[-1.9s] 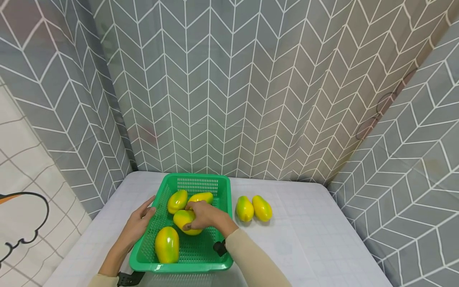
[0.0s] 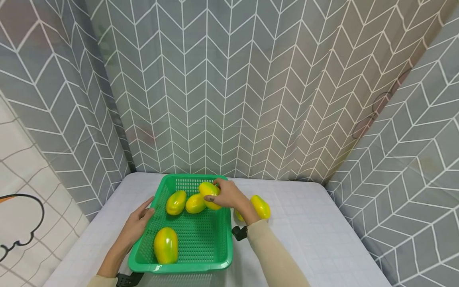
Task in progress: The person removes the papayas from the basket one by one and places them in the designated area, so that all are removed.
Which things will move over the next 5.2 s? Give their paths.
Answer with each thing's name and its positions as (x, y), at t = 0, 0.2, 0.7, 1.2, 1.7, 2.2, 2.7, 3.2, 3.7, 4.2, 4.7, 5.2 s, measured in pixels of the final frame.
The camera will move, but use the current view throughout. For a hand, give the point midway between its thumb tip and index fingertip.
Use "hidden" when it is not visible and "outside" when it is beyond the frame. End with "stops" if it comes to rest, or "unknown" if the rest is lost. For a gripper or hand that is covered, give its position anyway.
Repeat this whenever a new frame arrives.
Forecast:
yellow-green papaya: (211, 195) (216, 192) (224, 191) (240, 193) (256, 193) (271, 195) (282, 200) (282, 205) (282, 208) stops
right hand: (206, 192) (211, 188) (220, 187) (236, 189) (254, 191) (270, 192) (282, 197) (283, 203) (282, 206) (282, 209) (282, 208) (283, 205)

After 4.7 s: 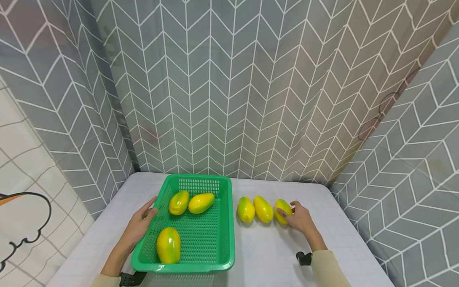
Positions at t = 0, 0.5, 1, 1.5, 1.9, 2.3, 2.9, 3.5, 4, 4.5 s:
right hand: (285, 209) (286, 206) (281, 199) (262, 193) (244, 192) (233, 194) (216, 196) (207, 194) (192, 194) (179, 204)

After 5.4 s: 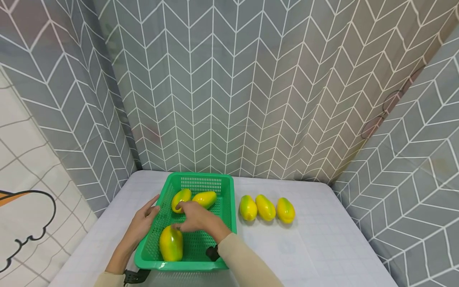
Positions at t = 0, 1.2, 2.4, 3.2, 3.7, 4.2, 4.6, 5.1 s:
yellow-green papaya: (171, 244) (171, 244) (176, 241) (181, 230) (190, 220) (201, 208) (214, 204) (227, 202)
right hand: (170, 220) (159, 240) (163, 237) (170, 224) (181, 212) (193, 200) (205, 194) (219, 194)

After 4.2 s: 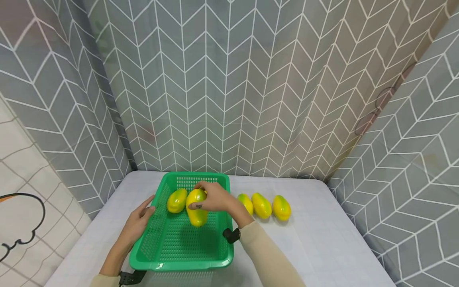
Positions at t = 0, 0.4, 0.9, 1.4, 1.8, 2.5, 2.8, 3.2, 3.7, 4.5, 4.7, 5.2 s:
yellow-green papaya: (196, 207) (210, 203) (223, 201) (235, 203) (243, 208) (248, 223) (249, 228) (250, 233) stops
right hand: (188, 200) (200, 194) (214, 193) (226, 195) (234, 201) (239, 216) (241, 220) (241, 225) (241, 228) (242, 228) (244, 227) (249, 215)

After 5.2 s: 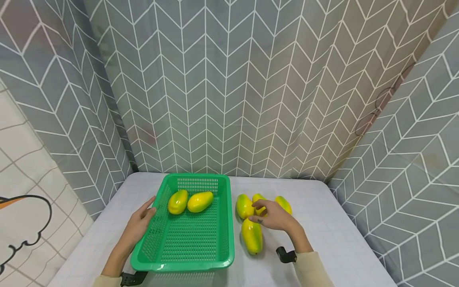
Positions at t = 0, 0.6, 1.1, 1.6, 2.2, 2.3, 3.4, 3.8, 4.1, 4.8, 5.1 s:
green plastic basket: (189, 223) (189, 223) (188, 224) (189, 226) (189, 233) stops
left hand: (150, 203) (151, 203) (151, 204) (150, 206) (150, 212) stops
right hand: (250, 216) (241, 204) (231, 200) (217, 197) (202, 197) (200, 197) (193, 200) (193, 202) (193, 204) (194, 207) (194, 210)

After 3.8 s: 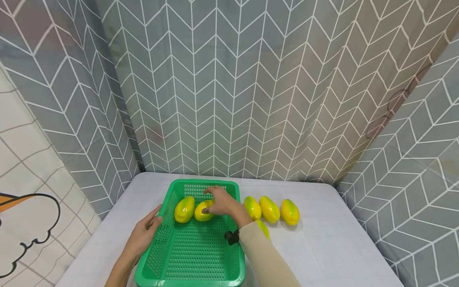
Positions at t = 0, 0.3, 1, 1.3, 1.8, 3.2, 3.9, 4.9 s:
yellow papaya: (207, 210) (206, 210) (205, 209) (206, 209) (206, 210) (214, 195) (228, 192) (259, 201)
right hand: (200, 203) (200, 205) (201, 208) (201, 211) (201, 213) (207, 197) (222, 193) (253, 201)

